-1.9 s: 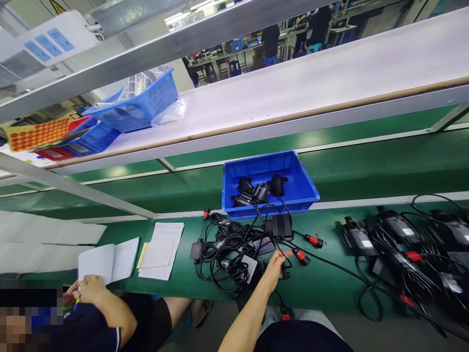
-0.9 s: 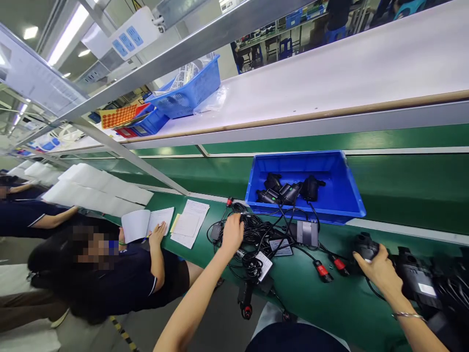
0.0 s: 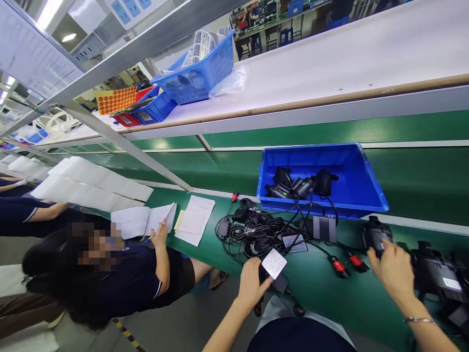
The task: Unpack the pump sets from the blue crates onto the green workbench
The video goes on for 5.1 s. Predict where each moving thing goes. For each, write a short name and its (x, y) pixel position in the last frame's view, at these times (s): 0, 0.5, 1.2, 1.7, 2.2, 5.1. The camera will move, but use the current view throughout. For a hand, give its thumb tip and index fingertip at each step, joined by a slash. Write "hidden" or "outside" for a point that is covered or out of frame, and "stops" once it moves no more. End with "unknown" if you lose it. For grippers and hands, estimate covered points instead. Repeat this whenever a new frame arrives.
black power adapter with label: (273, 265) (272, 255) (275, 276) (261, 235) hidden hidden
black power adapter with coiled cord: hidden hidden hidden hidden (366, 324) (422, 228)
left hand: (269, 274)/(261, 260) (265, 244)/(258, 257) unknown
right hand: (367, 247)/(377, 241) (277, 245)/(278, 253) (283, 253)/(277, 257) (298, 273)/(317, 285) (323, 287)/(346, 303) (426, 224)/(421, 219)

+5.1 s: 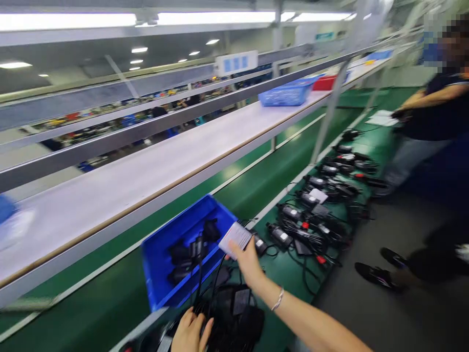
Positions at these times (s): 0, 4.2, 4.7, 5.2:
black power adapter with coiled cord: (236, 241) (276, 276) (276, 276) (257, 276)
tangled bunch of black cables: hidden hidden (213, 289) (182, 333)

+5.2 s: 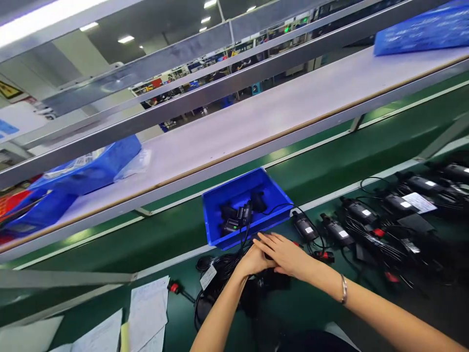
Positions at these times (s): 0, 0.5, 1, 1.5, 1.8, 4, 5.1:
black power adapter with coiled cord: (297, 256) (277, 248) (286, 219) (295, 230) (316, 223) (351, 284) (269, 262)
tangled bunch of black cables: (238, 269) (234, 279) (239, 275) (239, 270) (241, 271) (242, 262) (239, 251)
left hand: (280, 262)/(277, 248) (247, 274)/(241, 269) (259, 251)/(253, 245) (264, 247)/(254, 242) (272, 244)/(265, 242) (246, 255)/(240, 260) (260, 254)/(261, 243)
right hand: (277, 267)/(256, 239) (281, 250)/(281, 242) (296, 231)/(300, 218) (311, 242)/(310, 229) (332, 236)/(333, 226) (370, 284)/(344, 265) (237, 268)/(238, 257)

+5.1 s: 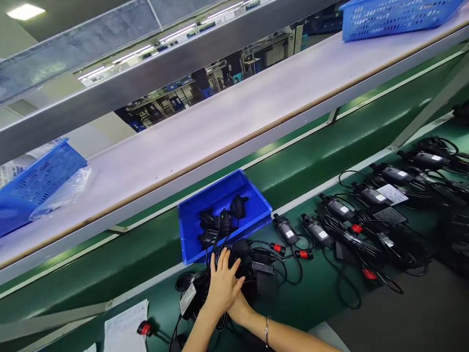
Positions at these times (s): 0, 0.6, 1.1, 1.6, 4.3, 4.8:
black pump with white label: (286, 231) (282, 230) (302, 236) (330, 244) (290, 239) (290, 239)
black power adapter with coiled cord: (248, 279) (243, 291) (243, 291) (243, 291) hidden hidden
tangled bunch of black cables: (213, 274) (217, 281) (210, 295) (210, 295) (223, 292) (228, 282)
left hand: (237, 272)/(238, 260) (235, 286)/(233, 273) (292, 296)/(285, 270) (298, 316)/(292, 327) (202, 294)/(196, 295) (259, 271)/(259, 263)
right hand: (212, 291)/(216, 276) (281, 239)/(290, 227) unknown

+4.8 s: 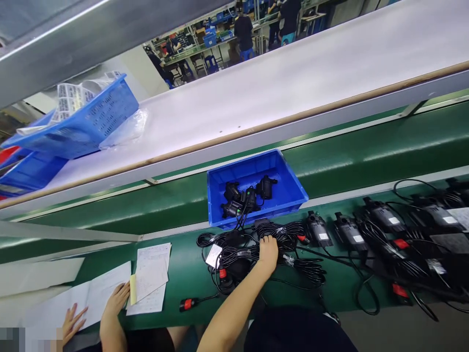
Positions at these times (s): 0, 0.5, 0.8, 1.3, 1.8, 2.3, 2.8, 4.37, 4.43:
black power adapter with coiled cord: hidden hidden (297, 273) (271, 262) (279, 259) (292, 253) (289, 264) (310, 243) (311, 232)
tangled bunch of black cables: (245, 249) (247, 248) (242, 251) (232, 256) (230, 255) (229, 260) (230, 257) (241, 258) (239, 256)
left hand: (278, 248)/(279, 242) (273, 253)/(271, 248) (273, 261)/(270, 252) (263, 268)/(264, 258) (258, 268)/(256, 259) (258, 272)/(252, 273) (262, 280)/(257, 279) (286, 269)/(281, 262) (284, 277)/(280, 269)

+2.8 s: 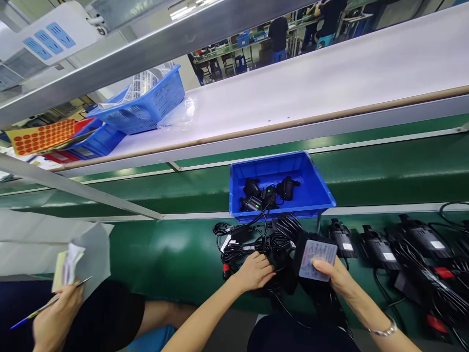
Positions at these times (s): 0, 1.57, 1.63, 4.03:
black power adapter with coiled cord: (316, 260) (338, 242) (340, 232) outside
tangled bunch of black cables: (248, 246) (258, 251) (257, 247) (285, 257)
left hand: (278, 274)/(272, 273) (302, 271)/(298, 263) (300, 277)/(297, 269) (429, 264)/(401, 245)
right hand: (308, 258)/(303, 255) (334, 239)/(327, 233) (339, 232)/(330, 228) outside

